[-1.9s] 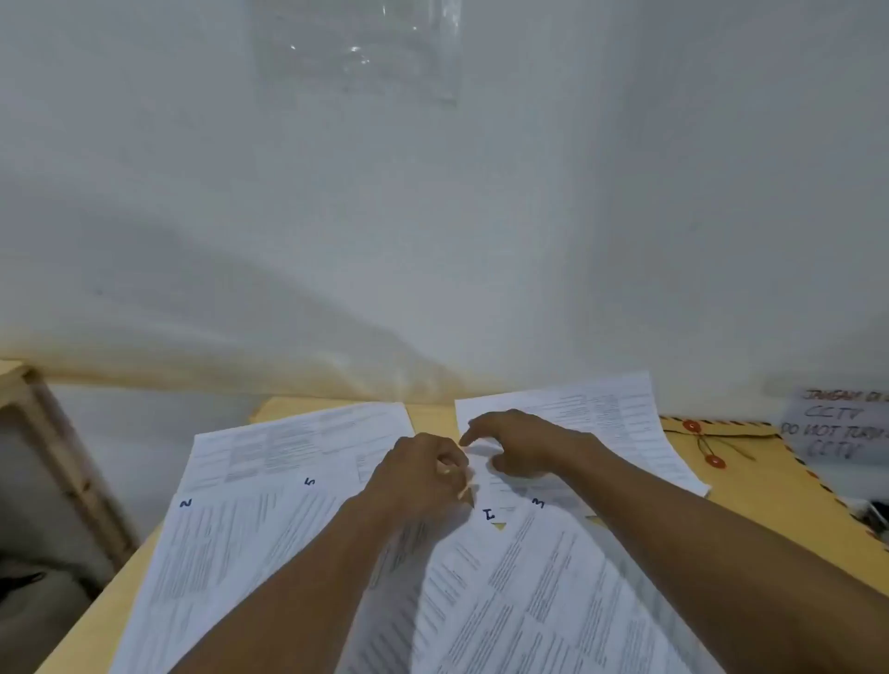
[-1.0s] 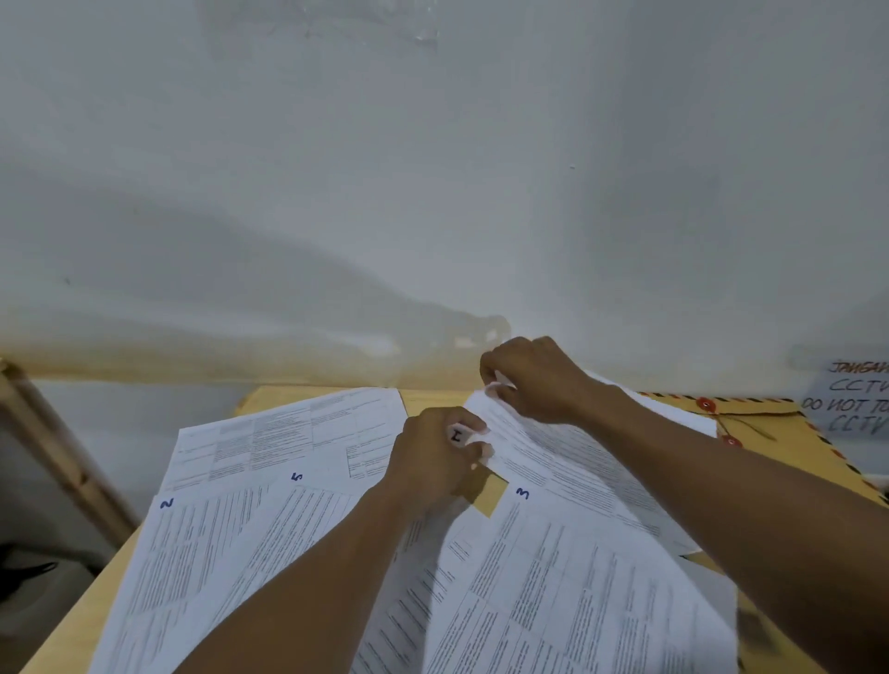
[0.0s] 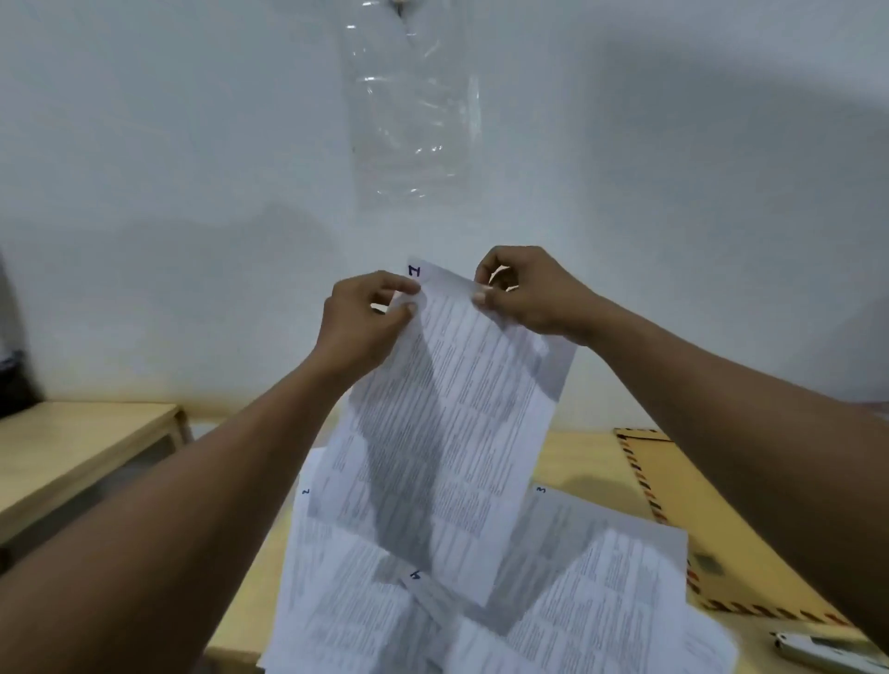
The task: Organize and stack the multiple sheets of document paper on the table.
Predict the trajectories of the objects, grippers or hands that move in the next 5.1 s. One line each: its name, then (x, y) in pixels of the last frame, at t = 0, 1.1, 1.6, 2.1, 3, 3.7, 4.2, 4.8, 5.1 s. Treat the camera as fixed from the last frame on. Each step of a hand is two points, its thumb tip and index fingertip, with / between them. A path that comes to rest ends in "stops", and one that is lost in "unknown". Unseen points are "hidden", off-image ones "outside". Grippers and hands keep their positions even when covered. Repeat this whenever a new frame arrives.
printed sheet numbered 1 (top of stack): (438, 431) (291, 614) (298, 588) (317, 463) (442, 568) (487, 580) (534, 533) (493, 541) (431, 567)
printed sheet numbered 2: (303, 556) (303, 556) (330, 484) (345, 338) hidden hidden hidden hidden hidden
printed sheet numbered 3: (590, 591) (590, 591) (590, 591) (590, 591) (590, 591) (634, 612) (598, 431) hidden hidden
left hand: (410, 300)/(420, 288) (268, 527)/(274, 518) (277, 494)/(286, 490) (310, 358)/(321, 353) (442, 450)/(440, 437) (486, 470)/(491, 457) (526, 412)/(537, 406) (491, 410)/(505, 401) (433, 445)/(436, 436)
right hand: (474, 296)/(483, 293) (320, 500)/(323, 472) (318, 477)/(324, 462) (353, 324)/(357, 337) (472, 434)/(477, 450) (562, 504)/(569, 494) (575, 400)/(576, 417) (529, 414)/(516, 412) (473, 437)/(456, 432)

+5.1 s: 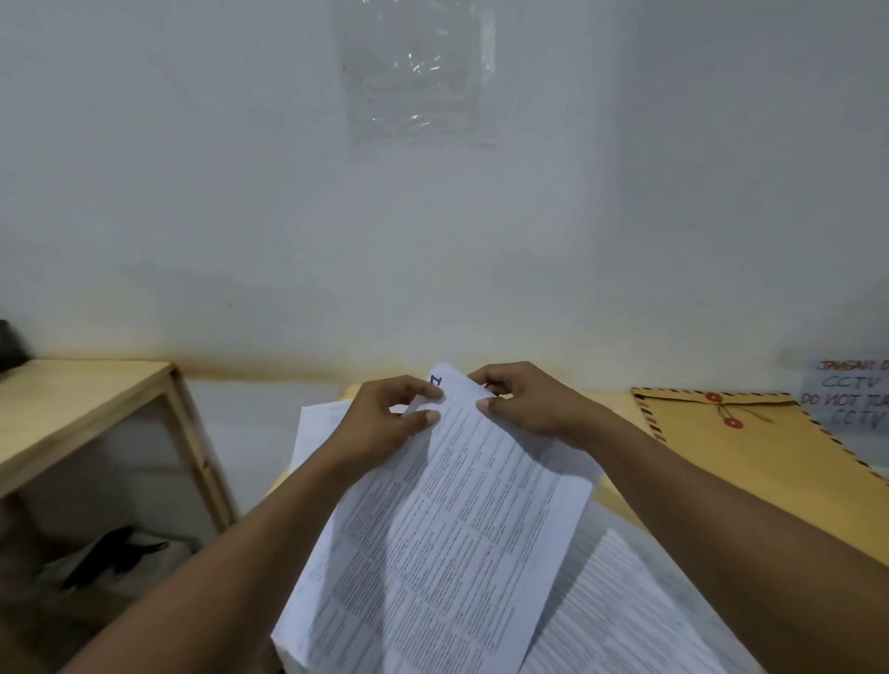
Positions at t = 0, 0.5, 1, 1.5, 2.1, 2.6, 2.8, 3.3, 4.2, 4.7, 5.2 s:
printed sheet numbered 1 (top of stack): (438, 535) (359, 569) (282, 615) (334, 599) (364, 585) (434, 534) (428, 532) (415, 529) (397, 560) (377, 568) (423, 514)
printed sheet numbered 4: (625, 611) (625, 611) (625, 611) (546, 644) (563, 610) (458, 372) (454, 369) hidden hidden hidden hidden
printed sheet numbered 5: (388, 553) (388, 553) (388, 553) (388, 553) (388, 553) hidden hidden hidden hidden (441, 447) (491, 407)
left hand: (439, 406)/(442, 397) (343, 435)/(357, 422) (268, 480)/(280, 453) (315, 479)/(325, 452) (356, 471)/(368, 443) (427, 411)/(444, 389) (420, 410)/(440, 391) (405, 407)/(420, 386) (386, 450)/(396, 438) (365, 458)/(383, 446) (404, 402)/(424, 393)
right hand: (483, 399)/(465, 393) (417, 411)/(396, 407) (463, 530)/(451, 504) (468, 532)/(470, 511) (482, 461)/(489, 449) (477, 395)/(485, 391) (469, 401)/(470, 407) (441, 406)/(466, 417) (435, 432)/(464, 453) (460, 458)/(470, 449) (488, 395)/(477, 402)

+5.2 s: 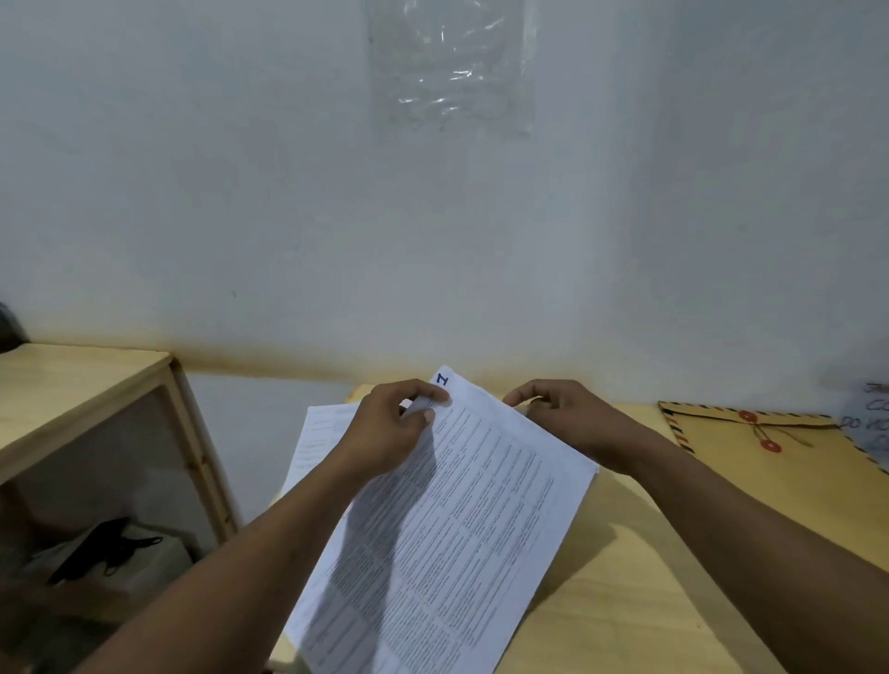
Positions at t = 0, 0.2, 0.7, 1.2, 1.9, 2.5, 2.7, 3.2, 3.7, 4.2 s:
printed sheet numbered 1 (top of stack): (444, 535) (455, 535) (413, 562) (385, 557) (483, 516) (499, 517) (507, 514) (520, 507) (521, 515) (507, 501)
printed sheet numbered 6: (320, 438) (320, 438) (320, 438) (426, 415) (574, 420) hidden hidden hidden hidden hidden
left hand: (426, 409)/(448, 401) (442, 413)/(463, 404) (411, 453)/(422, 439) (377, 445)/(398, 433) (475, 404)/(498, 397) (500, 404)/(526, 398) (500, 403)/(512, 383) (514, 396)/(527, 394) (520, 394)/(530, 391) (497, 380)/(519, 367)
right hand: (518, 407)/(506, 413) (512, 417)/(515, 421) (479, 459)/(474, 449) (471, 453)/(487, 450) (591, 449)/(562, 459) (560, 419)/(551, 426) (569, 417)/(554, 425) (580, 406)/(574, 418) (582, 398)/(568, 400) (614, 446)/(606, 428)

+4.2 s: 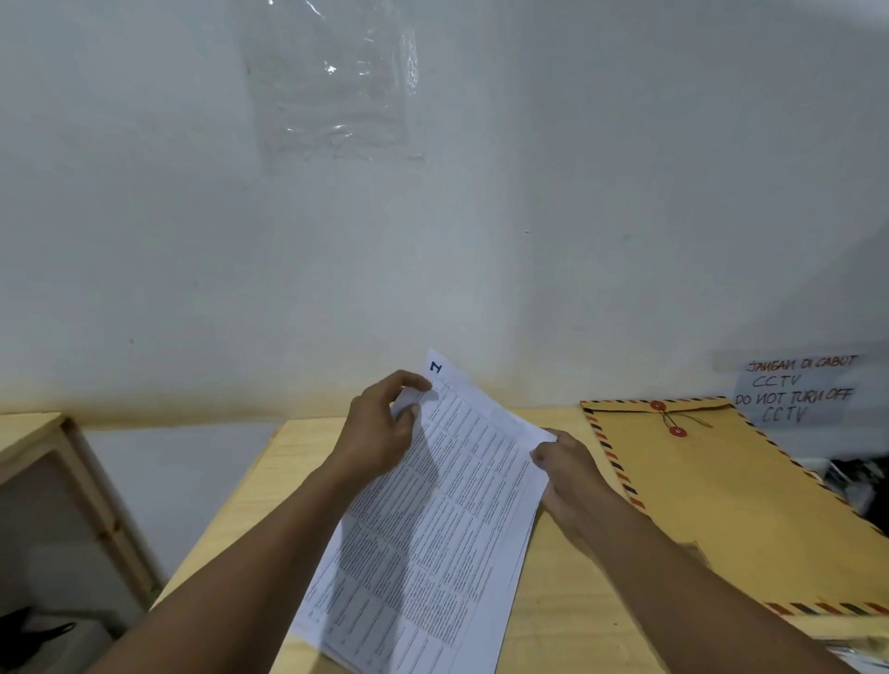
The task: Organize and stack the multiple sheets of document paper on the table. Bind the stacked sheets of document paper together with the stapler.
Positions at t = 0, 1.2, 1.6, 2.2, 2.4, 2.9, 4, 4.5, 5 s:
printed sheet numbered 1 (top of stack): (431, 528) (427, 522) (425, 518) (417, 530) (418, 529) (435, 540) (538, 583) (552, 612) (559, 575)
silver and yellow stapler: (854, 656) (854, 656) (854, 656) (854, 656) (854, 656) (854, 656) (854, 656) (828, 627) (642, 410)
left hand: (410, 405)/(429, 390) (383, 402)/(404, 385) (382, 397)/(404, 381) (387, 405)/(414, 391) (391, 404)/(419, 393) (421, 403)/(436, 390) (572, 443)/(589, 437) (589, 452)/(611, 446) (571, 428)/(590, 417)
right hand: (532, 455)/(525, 437) (532, 439)/(534, 413) (534, 420)/(538, 408) (481, 383)/(469, 377) (473, 381)/(450, 382) (490, 380)/(468, 381) (681, 501)/(671, 494) (784, 598)/(804, 597) (631, 391)/(627, 410)

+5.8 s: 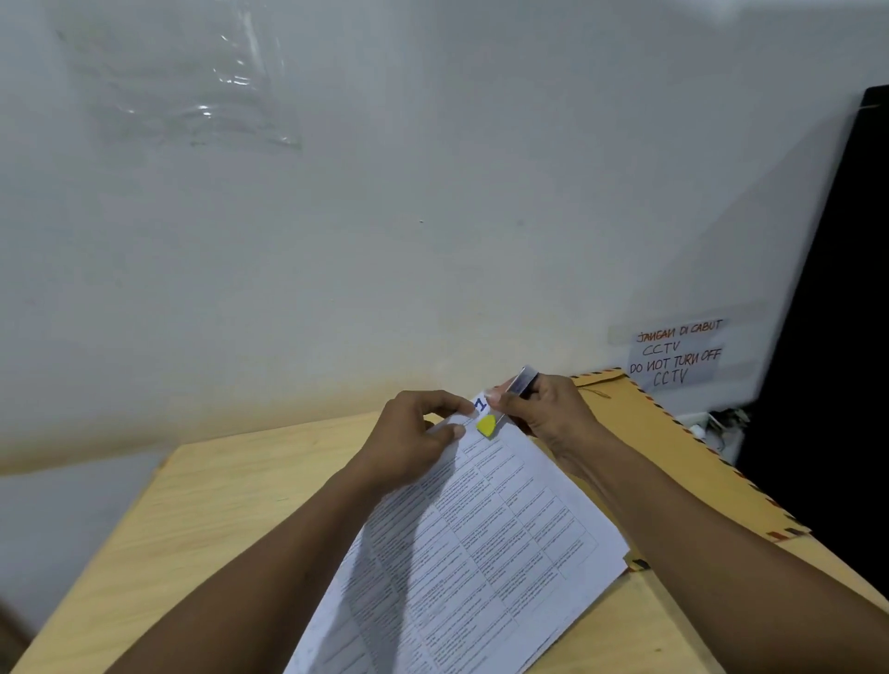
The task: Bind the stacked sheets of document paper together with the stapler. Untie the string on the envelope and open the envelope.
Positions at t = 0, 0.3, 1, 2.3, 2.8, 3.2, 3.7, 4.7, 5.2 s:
printed sheet numbered 1 (top of stack): (458, 556) (398, 557) (342, 558) (360, 536) stops
silver and yellow stapler: (507, 400) (524, 360) (350, 432) (359, 432) stops
yellow string-tie envelope: (653, 466) (653, 466) (653, 466) (639, 571) (630, 562) (632, 569) (635, 559) (630, 548) (639, 558)
left hand: (458, 424)/(472, 410) (358, 429)/(380, 420) (294, 496)/(295, 478) (528, 463)/(523, 440) (529, 464)/(523, 439) (527, 464)/(521, 440) (528, 465)/(521, 429) stops
right hand: (488, 397)/(492, 397) (507, 341)/(514, 351) (358, 442)/(350, 430) (578, 445)/(579, 443) (567, 433)/(566, 442) (552, 466)/(553, 480) (587, 410)/(577, 408) (534, 399)/(539, 404) (546, 488)/(557, 494)

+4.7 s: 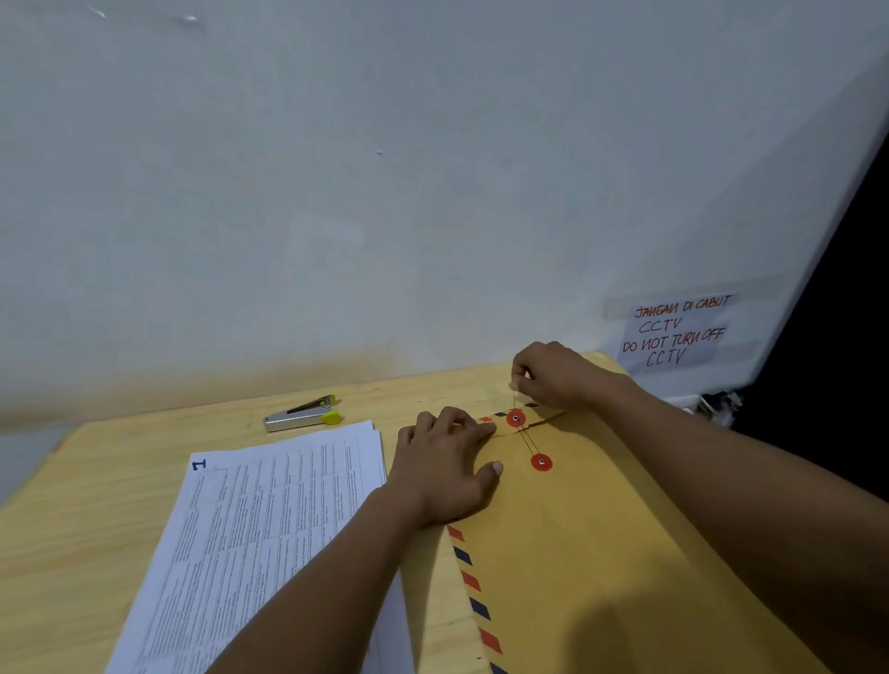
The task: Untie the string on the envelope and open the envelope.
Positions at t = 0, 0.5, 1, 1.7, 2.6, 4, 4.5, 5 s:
printed sheet numbered 1 (top of stack): (264, 549) (264, 549) (264, 549) (264, 549) (264, 549) (264, 549) (264, 549) outside
yellow string-tie envelope: (611, 563) (623, 585) (615, 592) (564, 542) (504, 452) outside outside outside
left hand: (499, 461)/(492, 416) (497, 457)/(489, 416) (491, 468)/(494, 431) (427, 389)/(443, 381) (396, 207)/(398, 199) (95, 609)/(101, 590) (175, 646)/(136, 557) (166, 653)/(163, 578)
right hand: (512, 382)/(518, 387) (518, 496)/(531, 503) (642, 377)/(648, 386) (559, 358)/(558, 360) (598, 201)/(573, 191) (206, 531)/(206, 547) (306, 452)/(302, 430) (307, 492)/(338, 465)

